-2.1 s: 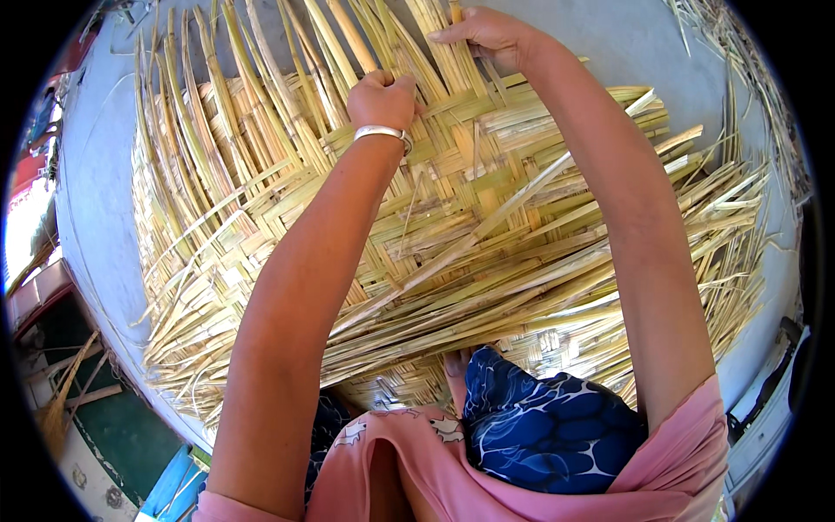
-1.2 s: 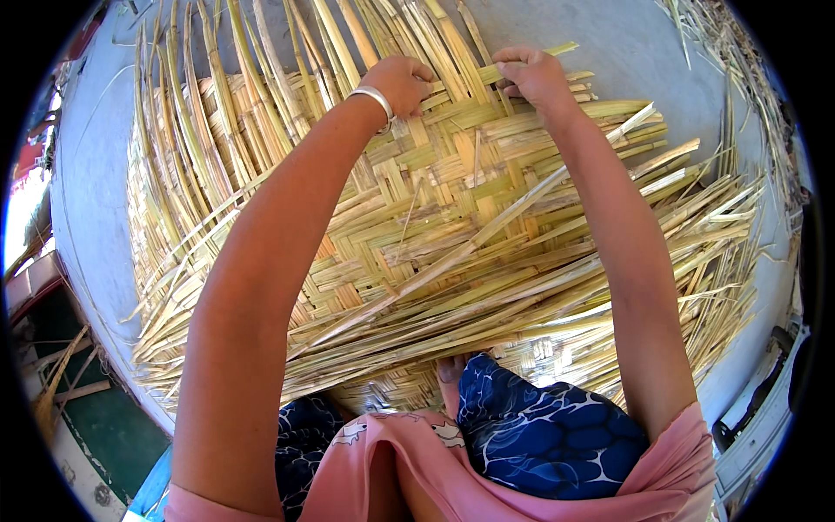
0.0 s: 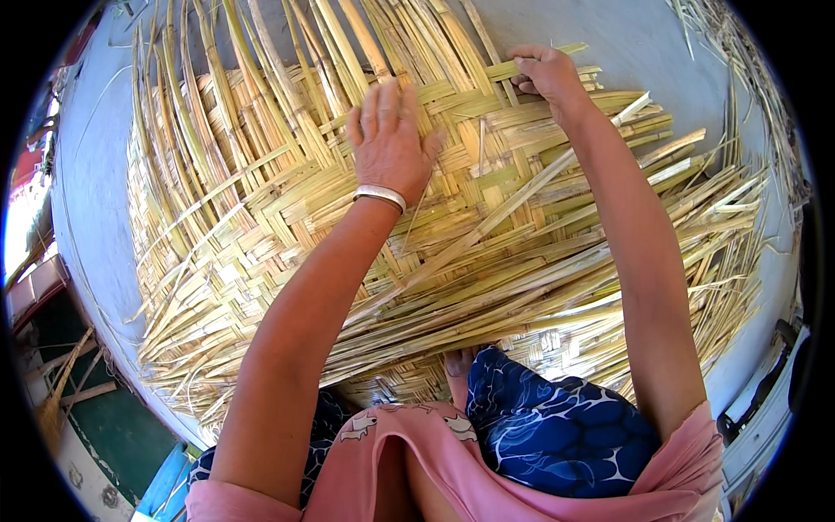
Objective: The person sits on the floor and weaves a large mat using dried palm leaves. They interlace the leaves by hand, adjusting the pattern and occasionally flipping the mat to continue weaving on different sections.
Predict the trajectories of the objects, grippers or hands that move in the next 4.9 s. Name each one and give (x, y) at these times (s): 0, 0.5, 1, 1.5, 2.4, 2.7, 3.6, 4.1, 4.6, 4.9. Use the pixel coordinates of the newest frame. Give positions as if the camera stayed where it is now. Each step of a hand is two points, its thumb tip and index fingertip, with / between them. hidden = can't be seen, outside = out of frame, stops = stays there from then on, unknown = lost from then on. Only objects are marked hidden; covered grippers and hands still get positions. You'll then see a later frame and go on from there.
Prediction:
long yellow-green palm leaf strip: (496, 72) (497, 67) (488, 80) (445, 85) (294, 157) (278, 155) (238, 195) (243, 119) (253, 110) (246, 111)
pair of greenish palm leaf strips: hidden hidden hidden hidden hidden hidden (173, 183) (207, 133) (203, 139) (194, 162)
left hand: (439, 128)/(409, 87) (434, 121)/(407, 90) (435, 132)/(409, 101) (424, 184)/(409, 138) (241, 186)/(238, 180) (243, 182)/(240, 184) (203, 219)/(204, 208) (215, 165)/(214, 162) (202, 140)/(211, 146) (170, 155)/(193, 151)
right hand: (517, 60)/(507, 54) (524, 55)/(515, 50) (514, 89)/(506, 69) (482, 127)/(470, 104) (399, 137)/(365, 109) (394, 131)/(356, 109) (252, 187)/(256, 175) (249, 163)/(265, 153) (255, 155)/(271, 143) (252, 157)/(267, 144)

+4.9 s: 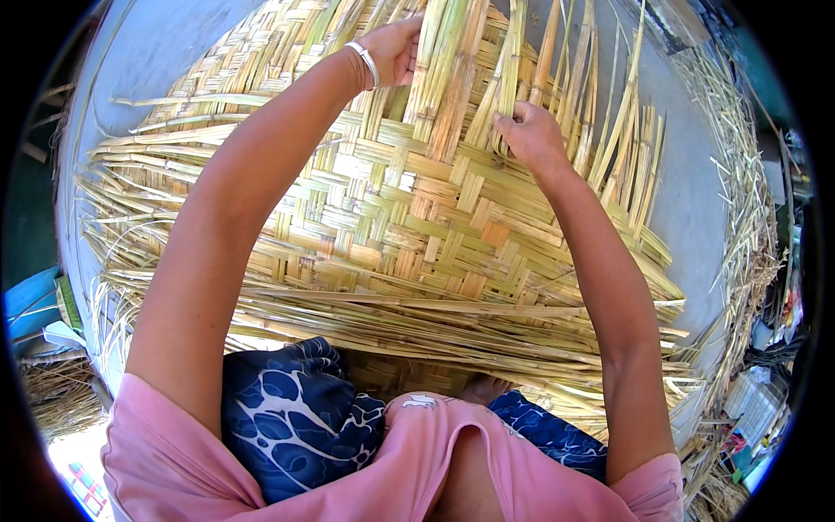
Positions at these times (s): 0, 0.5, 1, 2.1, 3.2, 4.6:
long yellow-green palm leaf strip: (509, 78) (455, 104) (371, 78) (448, 118) (445, 128) (445, 128)
left hand: (436, 23)/(449, 46) (439, 54)/(449, 66) (403, 85)/(402, 84) (399, 101)/(394, 96) (390, 120)/(387, 110) (401, 118)/(392, 111)
right hand: (497, 117)/(503, 119) (467, 127)/(473, 122) (466, 126)/(474, 121) (461, 122)/(473, 122) (457, 137)/(467, 130) (451, 88)/(458, 92)

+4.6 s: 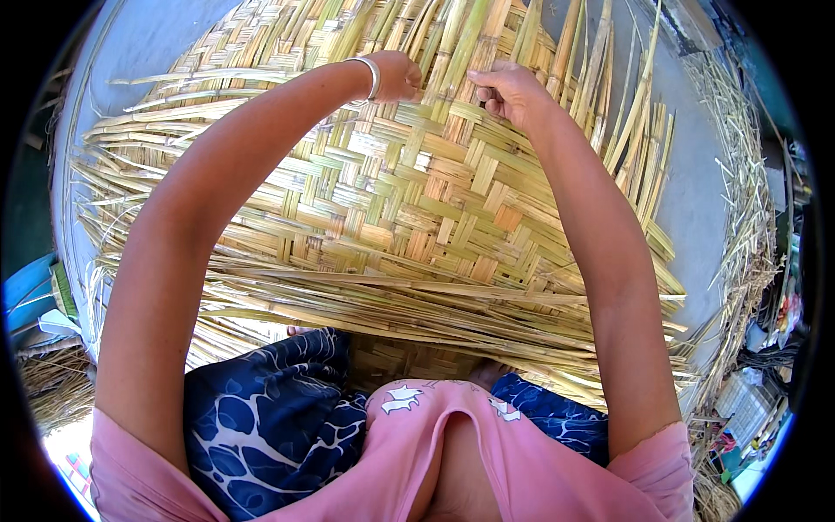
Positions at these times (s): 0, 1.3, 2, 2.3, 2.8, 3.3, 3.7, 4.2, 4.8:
long yellow-green palm leaf strip: (461, 111) (351, 61) (391, 29) (398, 29) (412, 27) (386, 69) (341, 62) (341, 78) (336, 82)
left hand: (417, 98)/(407, 91) (365, 21)/(365, 19) (356, 34)/(336, 28) (348, 36)/(349, 24) (385, 42)/(373, 39) (371, 46)/(382, 39) (342, 49)/(349, 42) (328, 66)/(328, 62) (317, 71)/(321, 64)
right hand: (469, 72)/(476, 76) (387, 85)/(400, 84) (395, 77)/(404, 88) (398, 77)/(407, 89) (402, 73)/(408, 83) (388, 87)/(401, 86) (387, 89)/(400, 88) (402, 106)/(395, 86) (393, 126)/(388, 98)

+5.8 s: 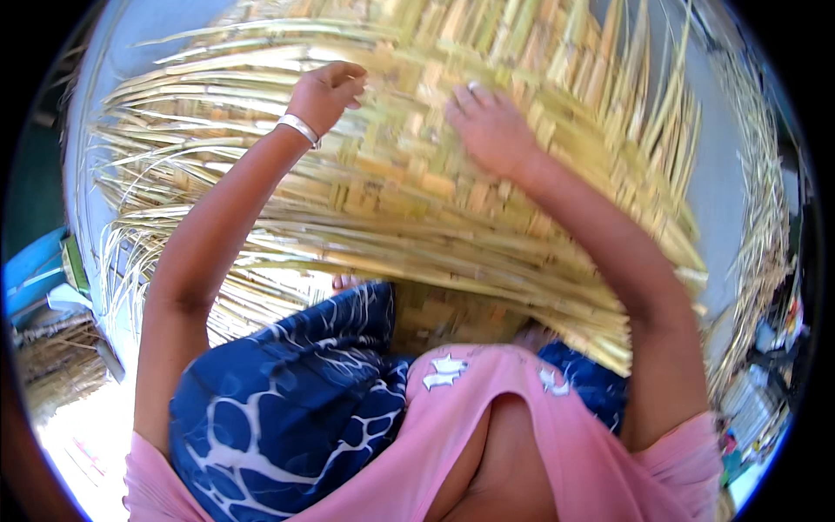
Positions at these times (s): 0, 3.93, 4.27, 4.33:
long tapered palm leaf strip: hidden (527, 7) (525, 73) (528, 76)
left hand: (362, 84)/(364, 75) (211, 15)/(226, 15) (332, 19)/(339, 19) (368, 25)/(376, 22)

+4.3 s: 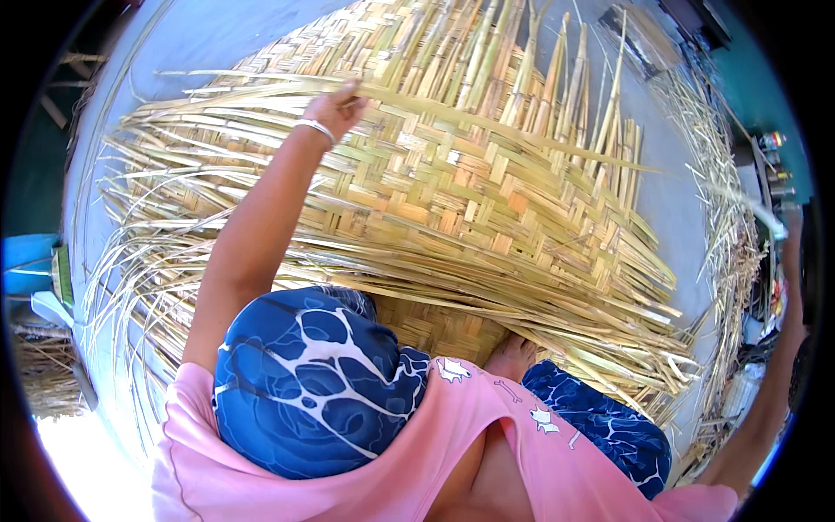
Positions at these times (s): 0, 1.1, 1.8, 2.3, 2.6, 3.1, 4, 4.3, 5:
long tapered palm leaf strip: (476, 120) (555, 84) (480, 51) (485, 58) (475, 60) (430, 50) (414, 80) (416, 80) (404, 105)
bunch of yellow palm leaf strips: hidden (408, 33) (429, 47) (428, 51) (436, 53) (391, 45) (391, 45) (391, 45) hidden
left hand: (353, 83)/(358, 81) (403, 75)/(402, 70) (453, 52)/(444, 60) (462, 45)/(454, 53) (469, 50)/(460, 56) (369, 10)/(373, 6) (277, 31)/(292, 27) (252, 19)/(268, 19) (276, 70)/(278, 74)
right hand: (792, 232)/(789, 207) (554, 80)/(543, 80) (473, 74)/(469, 75) (477, 79)/(471, 75) (475, 80)/(474, 72) (466, 74)/(468, 78) (462, 107)/(469, 109) (462, 107)/(469, 111) (467, 108)/(474, 114)

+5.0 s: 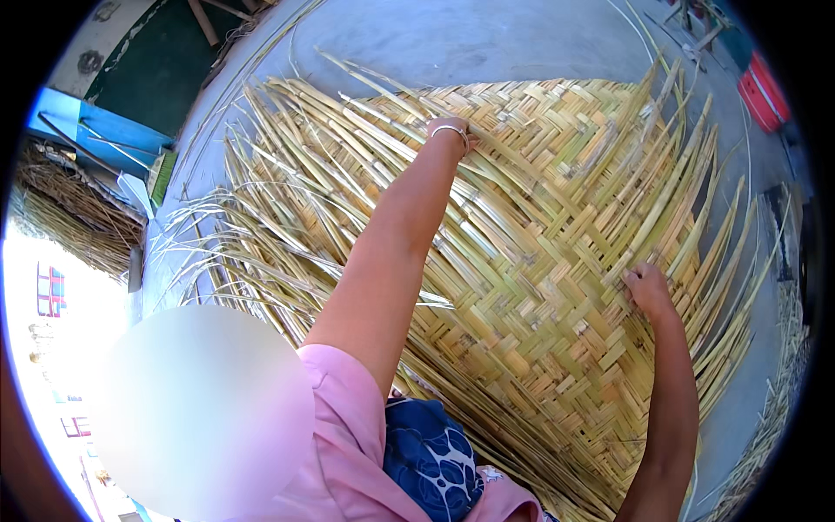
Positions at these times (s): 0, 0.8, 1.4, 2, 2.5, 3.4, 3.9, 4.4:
long tapered palm leaf strip: (574, 235) (590, 232) (594, 249) (590, 248) (592, 247) (647, 312) (682, 365) (693, 390)
left hand: (463, 120)/(464, 126) (449, 96)/(438, 93) (559, 196)/(539, 183) (554, 202)/(539, 185) (550, 199)/(544, 191) (560, 254)/(581, 236) (547, 249)/(575, 225) (545, 247)/(571, 222)
right hand: (627, 272)/(631, 281) (627, 265)/(630, 281) (623, 272)/(627, 279) (620, 276)/(625, 279) (621, 274)/(627, 278) (763, 385)/(770, 381) (714, 429)/(709, 420) (717, 441)/(716, 440)

